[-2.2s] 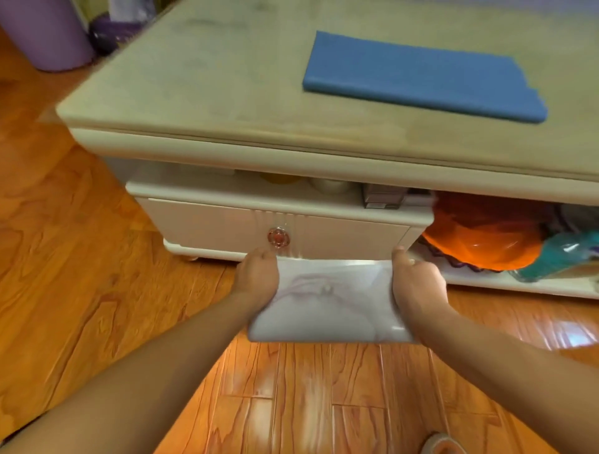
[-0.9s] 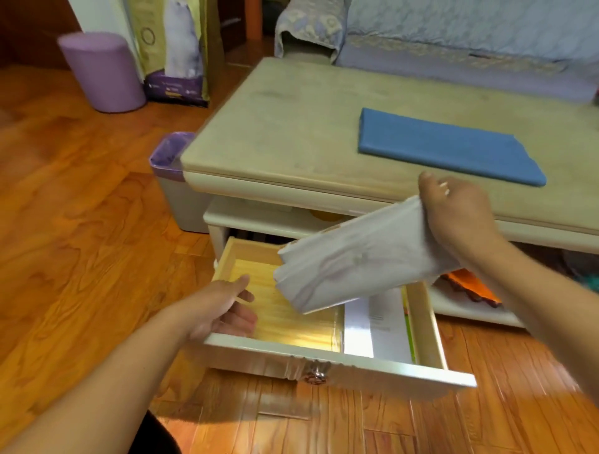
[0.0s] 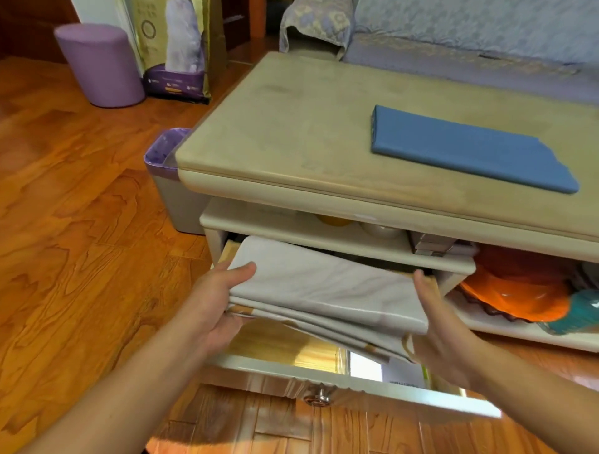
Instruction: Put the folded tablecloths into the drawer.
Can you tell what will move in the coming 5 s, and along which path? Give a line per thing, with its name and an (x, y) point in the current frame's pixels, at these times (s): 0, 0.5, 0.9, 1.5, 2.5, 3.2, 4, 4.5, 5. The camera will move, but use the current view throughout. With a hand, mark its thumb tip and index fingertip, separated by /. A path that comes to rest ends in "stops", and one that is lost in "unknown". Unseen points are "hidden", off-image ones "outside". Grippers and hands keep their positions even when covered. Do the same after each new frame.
white marble-pattern tablecloth: (326, 295) (300, 309) (287, 294) (293, 291) (237, 273) stops
blue folded tablecloth: (470, 150) (470, 150) (470, 150) (470, 150) (444, 127) (320, 297) (325, 317) (315, 317) (321, 320)
left hand: (259, 269)/(260, 257) (256, 289)/(250, 276) (290, 316)/(286, 278) (292, 288)/(290, 275) (287, 294)/(283, 301) (255, 284)/(252, 289) (240, 296)/(236, 266) (294, 323)/(296, 281) (295, 311)/(296, 281)
right hand: (416, 261)/(395, 271) (344, 330)/(344, 333) (328, 299)/(345, 302) (402, 171)/(402, 170) (464, 124)/(464, 120) (315, 330)/(313, 306) (385, 306)/(392, 316) (318, 333)/(312, 289) (332, 326)/(316, 295)

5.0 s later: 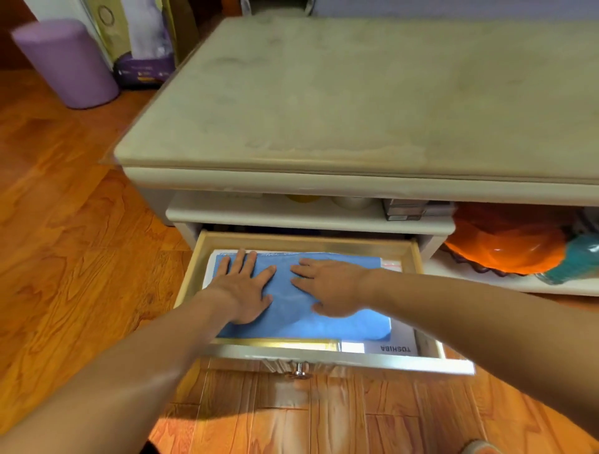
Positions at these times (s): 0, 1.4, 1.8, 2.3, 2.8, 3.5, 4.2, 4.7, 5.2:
blue folded tablecloth: (299, 298) hidden hidden (294, 315) (294, 315) (294, 315) (294, 315) hidden hidden
floral beige tablecloth: hidden outside outside (391, 131) (286, 288) (282, 285) (287, 247) hidden hidden
white wooden drawer with round knob: (304, 328) (304, 328) (304, 328) (304, 328) (304, 328) (304, 328) (299, 286) (305, 258) (306, 246)
left hand: (271, 292)/(272, 263) outside/(571, 133) (594, 113)/(569, 126) (231, 92)/(273, 128) (238, 290)/(235, 247) (255, 289)/(253, 247) (277, 297)/(269, 307) (259, 263)/(241, 249) (297, 253)/(254, 230)
right hand: (308, 303)/(292, 274) outside outside (513, 167)/(488, 156) (368, 345)/(334, 298) (327, 293)/(323, 262) (354, 350)/(334, 330) (371, 277)/(368, 265) (363, 259)/(359, 252)

